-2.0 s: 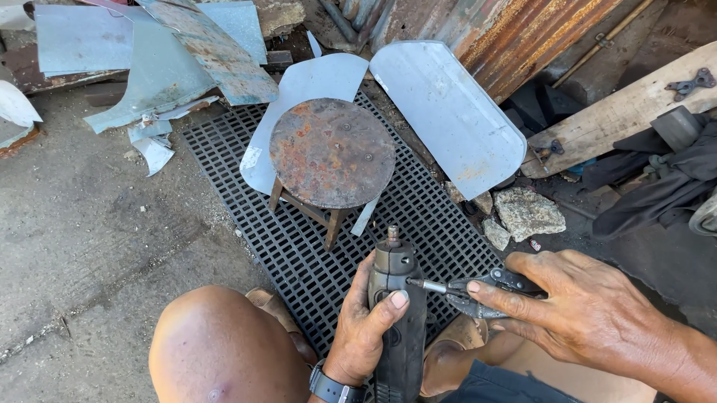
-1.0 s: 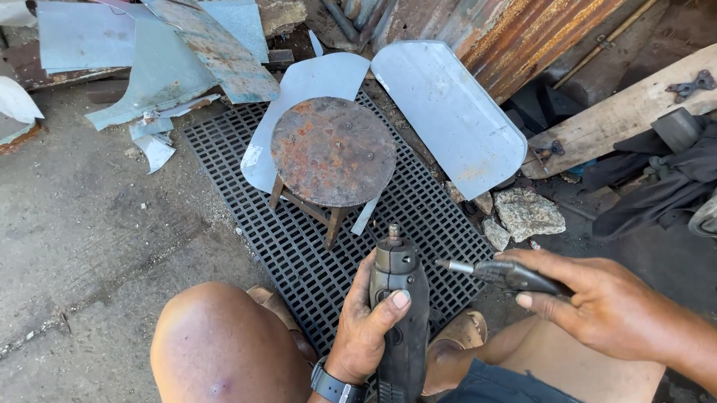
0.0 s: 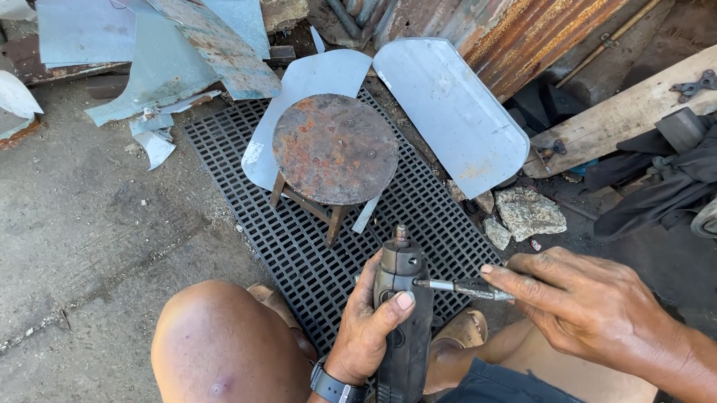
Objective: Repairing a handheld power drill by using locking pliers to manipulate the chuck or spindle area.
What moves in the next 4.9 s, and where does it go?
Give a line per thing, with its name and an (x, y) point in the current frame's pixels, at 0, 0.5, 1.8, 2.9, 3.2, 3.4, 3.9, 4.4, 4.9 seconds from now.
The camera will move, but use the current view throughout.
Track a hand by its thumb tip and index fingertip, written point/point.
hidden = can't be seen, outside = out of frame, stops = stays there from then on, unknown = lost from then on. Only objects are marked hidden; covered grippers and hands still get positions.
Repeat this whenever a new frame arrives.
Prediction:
dark gray power drill: (408, 332) (401, 332) (406, 328) (404, 330) (406, 331) (405, 331) (390, 317) (394, 307) (402, 299)
locking pliers with screwdriver bit: (495, 293) (519, 325) (490, 312) (497, 293) (512, 289) (513, 323) (549, 270) (523, 296) (534, 279)
left hand: (405, 294)/(397, 247) (427, 306)/(392, 244) (374, 273)/(397, 255) (381, 275)/(402, 253) (390, 278)/(392, 255) (400, 286)/(402, 252) (336, 266)/(365, 248) (333, 256)/(370, 240) (333, 248)/(372, 232)
right hand: (530, 310)/(500, 277) (499, 328)/(465, 314) (510, 334)/(479, 287) (529, 321)/(484, 281) (537, 325)/(487, 287) (493, 323)/(475, 329) (564, 297)/(538, 241) (540, 328)/(531, 276) (553, 326)/(547, 263)

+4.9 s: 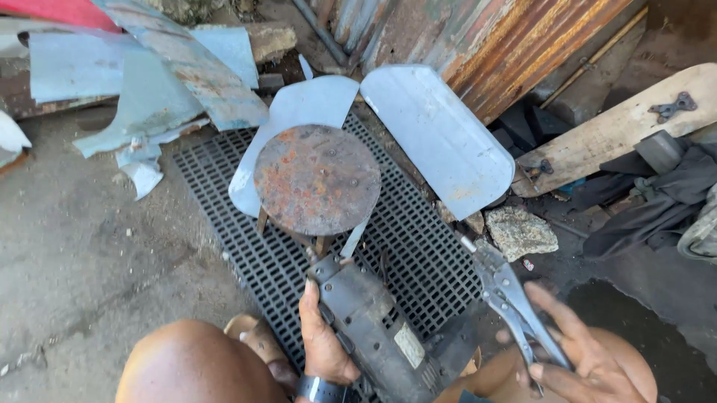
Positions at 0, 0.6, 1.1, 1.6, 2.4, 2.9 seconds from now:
dark gray power drill: (379, 334) (382, 336) (393, 337) (394, 337) (404, 347) (407, 349)
locking pliers with screwdriver bit: (515, 308) (546, 298) (634, 254) (520, 244) (505, 244) (497, 246)
left hand: (308, 281)/(350, 263) (313, 285)/(361, 264) (328, 287)/(371, 273) (337, 291)/(380, 275) (347, 293)/(392, 280) (349, 296)/(396, 287)
right hand: (535, 359)/(529, 291) (600, 361)/(557, 303) (696, 223)/(670, 199) (628, 211)/(529, 162) (604, 213)/(508, 164) (589, 212)/(496, 167)

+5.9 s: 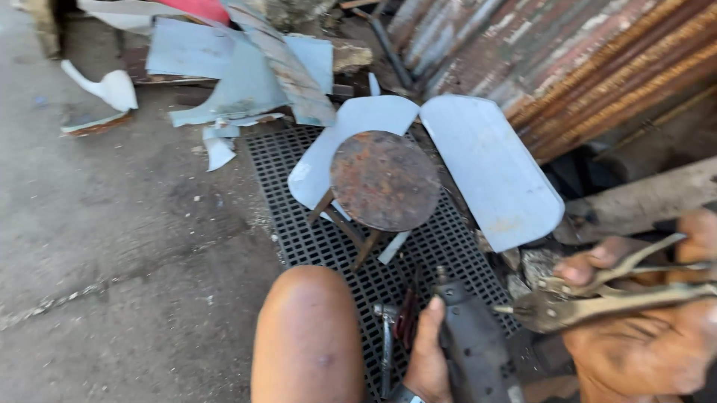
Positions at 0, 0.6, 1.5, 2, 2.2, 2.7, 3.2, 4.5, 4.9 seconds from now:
dark gray power drill: (479, 347) (459, 348) (461, 353) (460, 354) (457, 355) (460, 359) (459, 360) (458, 363) (461, 366)
locking pliers with screwdriver bit: (599, 297) (569, 309) (575, 311) (568, 292) (567, 284) (592, 326) (601, 319) (600, 339) (598, 311)
left hand: (439, 302)/(469, 313) (409, 289)/(453, 297) (415, 293)/(457, 298) (421, 295)/(461, 311) (419, 293)/(458, 302) (423, 298)/(464, 312) (419, 296)/(458, 305) (417, 297)/(459, 302) (424, 304)/(466, 314)
right hand: (612, 243)/(669, 242) (561, 313)/(617, 248) (562, 341)/(553, 288) (525, 299)/(519, 245) (548, 311)/(535, 266) (532, 335)/(535, 287) (529, 317)/(544, 264) (528, 341)/(539, 300) (543, 334)/(530, 290)

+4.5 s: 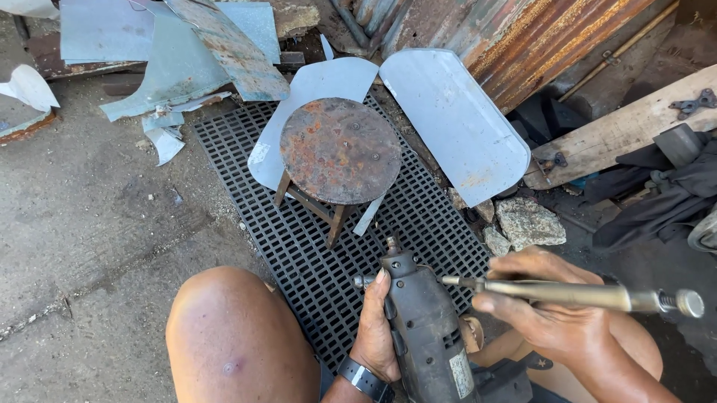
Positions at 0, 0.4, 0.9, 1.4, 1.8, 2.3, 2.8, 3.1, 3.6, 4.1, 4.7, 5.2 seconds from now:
locking pliers with screwdriver bit: (560, 293) (557, 267) (569, 303) (557, 272) (609, 258) (558, 340) (558, 352) (552, 355) (551, 357) (550, 359) (550, 359) (573, 316)
left hand: (382, 272)/(427, 271) (390, 278)/(435, 281) (388, 278)/(429, 280) (378, 274)/(428, 273) (361, 274)/(431, 270) (369, 276)/(423, 268) (372, 276)/(423, 270) (373, 277)/(424, 269) (373, 275)/(425, 269) (374, 275)/(425, 268) (377, 276)/(426, 270) (383, 282)/(426, 274)
right hand: (491, 304)/(500, 261) (503, 297)/(490, 252) (495, 291)/(515, 248) (483, 266)/(476, 253) (576, 274)/(579, 207) (503, 367)/(493, 293) (498, 371)/(491, 302) (501, 379)/(487, 302) (502, 378)/(490, 306) (507, 381)/(493, 311) (511, 380)/(500, 309) (481, 305)/(466, 252)

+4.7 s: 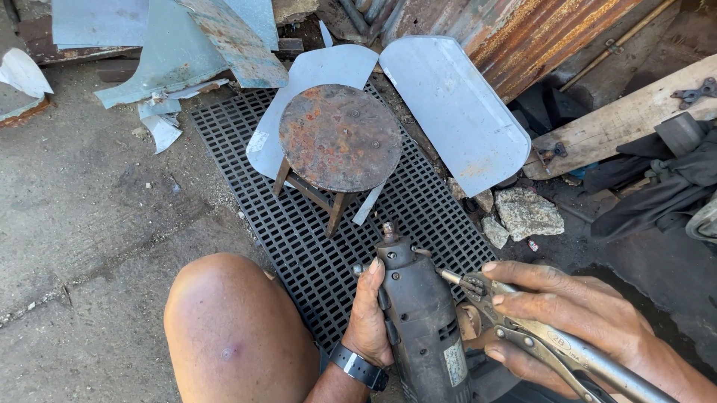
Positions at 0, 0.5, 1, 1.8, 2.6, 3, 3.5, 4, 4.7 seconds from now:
dark gray power drill: (425, 324) (422, 326) (429, 330) (428, 334) (424, 342) (420, 350) (404, 342) (407, 345) (392, 346)
locking pliers with screwdriver bit: (549, 340) (572, 299) (573, 285) (576, 327) (555, 367) (533, 348) (525, 339) (532, 354) (511, 321)
left hand: (377, 262)/(425, 256) (383, 268)/(425, 261) (403, 273)/(439, 271) (406, 275)/(436, 269) (408, 284)/(432, 274) (414, 306)/(426, 274) (410, 312)/(413, 285) (399, 314)/(416, 292) (377, 299)/(403, 278)
right hand: (510, 361)/(501, 291) (481, 289)/(466, 238) (499, 326)/(491, 275) (587, 326)/(551, 298) outside/(572, 348) (566, 401)/(541, 334) (545, 383)/(516, 322) (553, 331)/(513, 337) (560, 391)/(522, 317)

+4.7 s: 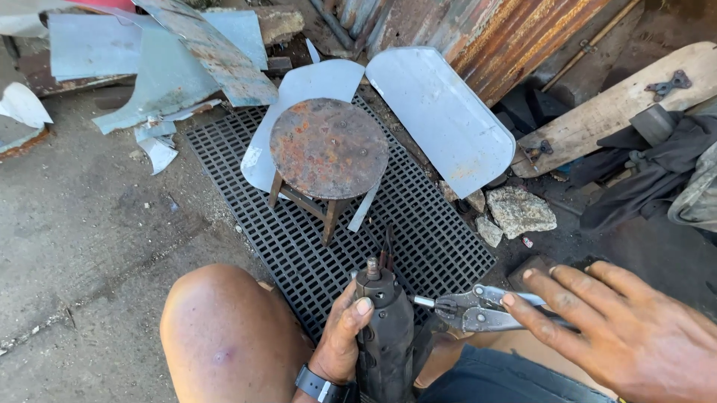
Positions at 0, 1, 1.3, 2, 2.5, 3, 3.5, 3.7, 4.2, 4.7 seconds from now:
dark gray power drill: (387, 341) (380, 333) (380, 332) (382, 336) (383, 338) (383, 338) (377, 326) stops
locking pliers with screwdriver bit: (499, 310) (498, 318) (491, 314) (497, 312) (495, 315) (503, 332) (501, 316) (498, 317) stops
left hand: (369, 297)/(394, 277) (320, 293)/(370, 267) (331, 295)/(374, 270) (343, 292)/(381, 271) (352, 296)/(385, 275) (352, 298)/(382, 270) (332, 288)/(372, 265) (333, 287)/(374, 266) (341, 288)/(379, 269) (351, 293)/(383, 270)
right hand: (550, 374)/(507, 304) (544, 357)/(514, 309) (541, 355)/(511, 305) (561, 385)/(520, 323) (579, 343)/(526, 347) (529, 325)/(491, 339) (553, 349)/(523, 305) (549, 353)/(512, 304) (553, 355)/(516, 306) (552, 349)/(513, 310)

